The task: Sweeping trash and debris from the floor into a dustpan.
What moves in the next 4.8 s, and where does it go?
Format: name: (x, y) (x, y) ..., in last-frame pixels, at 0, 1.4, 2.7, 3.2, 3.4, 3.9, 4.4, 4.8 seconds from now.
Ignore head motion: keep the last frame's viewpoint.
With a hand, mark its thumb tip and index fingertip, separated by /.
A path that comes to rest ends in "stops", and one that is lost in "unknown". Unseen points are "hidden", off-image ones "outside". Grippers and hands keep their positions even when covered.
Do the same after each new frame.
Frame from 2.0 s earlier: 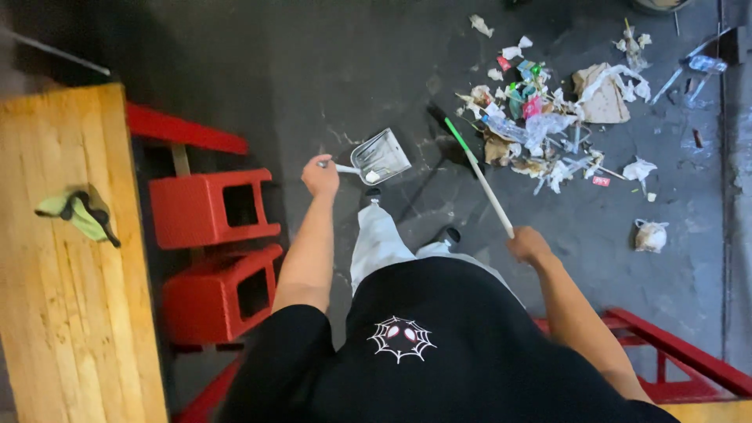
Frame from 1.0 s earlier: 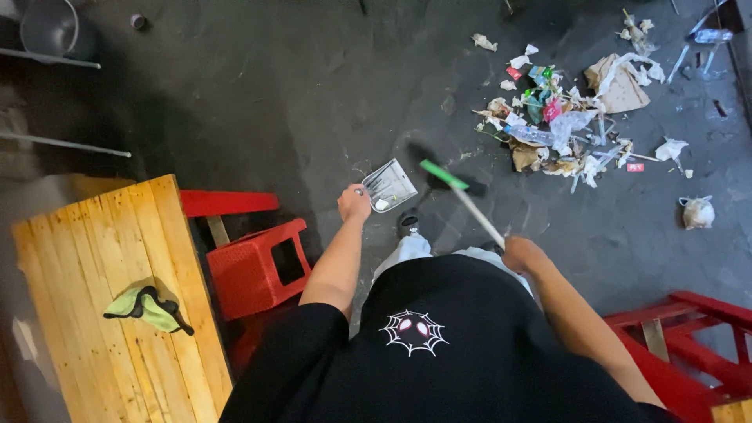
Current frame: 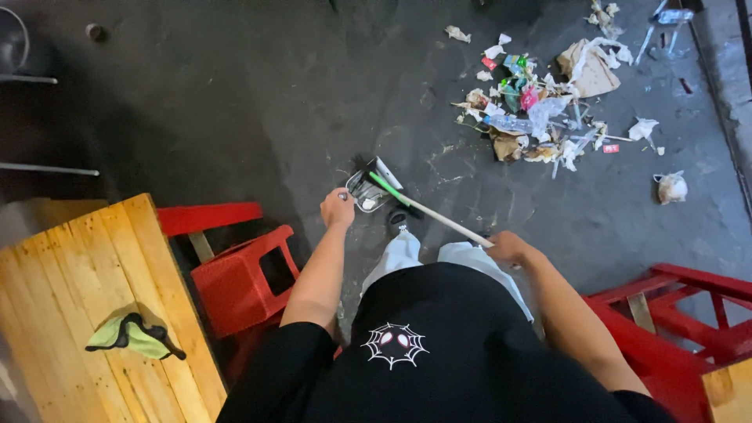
green broom with white handle: (425, 210) (455, 207) (596, 282) (566, 276) (608, 273) (556, 271) (544, 232) (500, 167)
gray long-handled dustpan: (372, 187) (372, 187) (495, 192) (514, 207) (521, 209) (517, 213) (469, 188) (400, 156)
small white scrap: (368, 203) (367, 206) (478, 205) (500, 219) (506, 220) (503, 224) (463, 209) (396, 177)
left hand: (349, 198)/(347, 194) (350, 198)/(348, 194) (460, 200)/(458, 196) (490, 205)/(488, 200) (488, 212)/(486, 207) (482, 213)/(481, 209) (415, 197)/(412, 195) (370, 177)/(365, 174)
right hand: (492, 253)/(489, 251) (489, 257)/(493, 258) (581, 332)/(584, 333) (619, 360)/(614, 353) (648, 363)/(644, 357) (604, 345)/(602, 341) (591, 298)/(587, 291) (526, 229)/(526, 229)

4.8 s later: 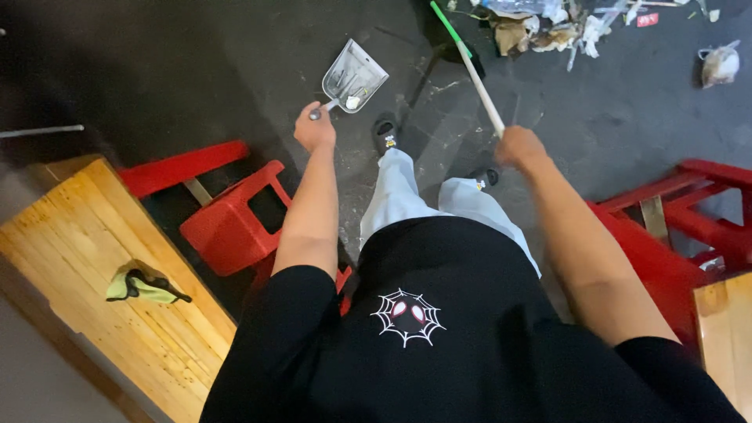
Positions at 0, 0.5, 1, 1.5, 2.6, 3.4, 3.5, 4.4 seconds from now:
green broom with white handle: (474, 74) (413, 93) (408, 98) (463, 123) (549, 220) (504, 153) (511, 155) (463, 160)
gray long-handled dustpan: (354, 76) (327, 68) (326, 65) (361, 55) (586, 104) (597, 79) (602, 78) (552, 80)
thin black straw: (394, 35) (348, 86) (351, 87) (354, 88) hidden hidden hidden hidden
small white scrap: (353, 102) (328, 91) (328, 88) (355, 80) hidden hidden hidden hidden
left hand: (322, 107)/(316, 104) (299, 89)/(294, 86) (303, 84)/(297, 78) (328, 70)/(325, 65) (574, 99)/(569, 91) (567, 79)/(577, 73) (568, 76)/(577, 69) (542, 59)/(550, 55)
right hand: (503, 148)/(505, 148) (486, 154)/(485, 145) (456, 151)/(456, 147) (501, 204)/(502, 195) (499, 253)/(490, 257) (441, 197)/(440, 199) (436, 202)/(437, 203) (386, 202)/(393, 207)

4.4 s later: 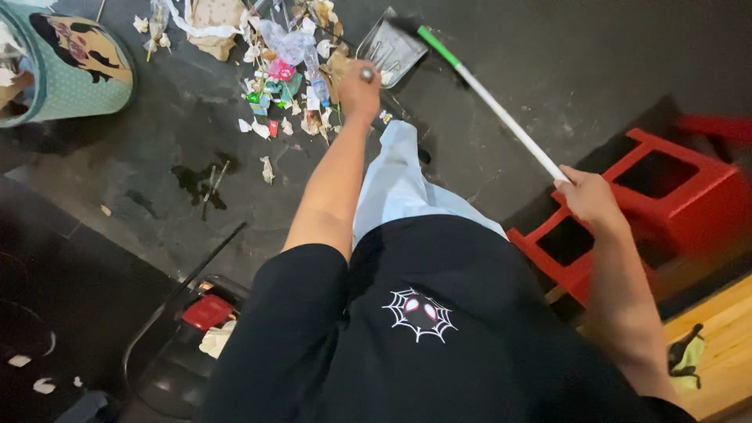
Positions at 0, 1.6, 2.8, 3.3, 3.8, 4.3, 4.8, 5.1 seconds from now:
green broom with white handle: (491, 102) (392, 137) (400, 155) (402, 136) (417, 108) (428, 115) (422, 174) (443, 194)
gray long-handled dustpan: (392, 51) hidden (13, 171) (291, 187) (333, 188) (336, 223) (328, 230) (334, 234)
right hand: (561, 179)/(563, 165) (388, 191)/(396, 198) (420, 223)/(422, 229) (442, 217)/(450, 213) (480, 160)/(489, 153) (497, 161)/(499, 152) (506, 197)/(499, 186) (531, 223)/(527, 210)

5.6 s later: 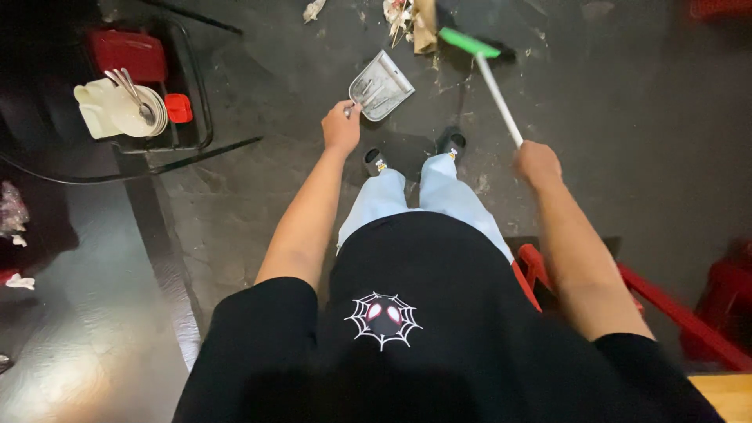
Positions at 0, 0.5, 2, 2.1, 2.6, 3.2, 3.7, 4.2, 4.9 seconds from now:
green broom with white handle: (493, 89) (525, 92) (503, 94) (517, 76) (464, 109) (507, 42) (460, 107) (459, 114) (489, 92)
gray long-handled dustpan: (381, 86) (395, 85) (383, 84) (382, 85) (364, 83) (365, 85) (366, 85) (367, 85) (388, 104)
crumpled brown paper: (424, 26) (400, 73) (387, 79) (387, 82) (369, 79) (369, 79) (363, 86) (370, 82) (388, 97)
left hand: (358, 103)/(353, 100) (363, 96)/(357, 98) (362, 106)/(355, 110) (360, 106)/(354, 108) (346, 102)/(341, 108) (344, 99)/(338, 113) (335, 110)/(332, 122) (344, 102)/(340, 117) (359, 126)/(354, 137)
right hand: (519, 153)/(524, 153) (569, 167)/(571, 165) (565, 163)/(567, 160) (556, 149)/(560, 150) (524, 166)/(523, 166) (523, 109)/(530, 110) (537, 170)/(534, 162) (518, 166)/(518, 161) (539, 149)/(541, 144)

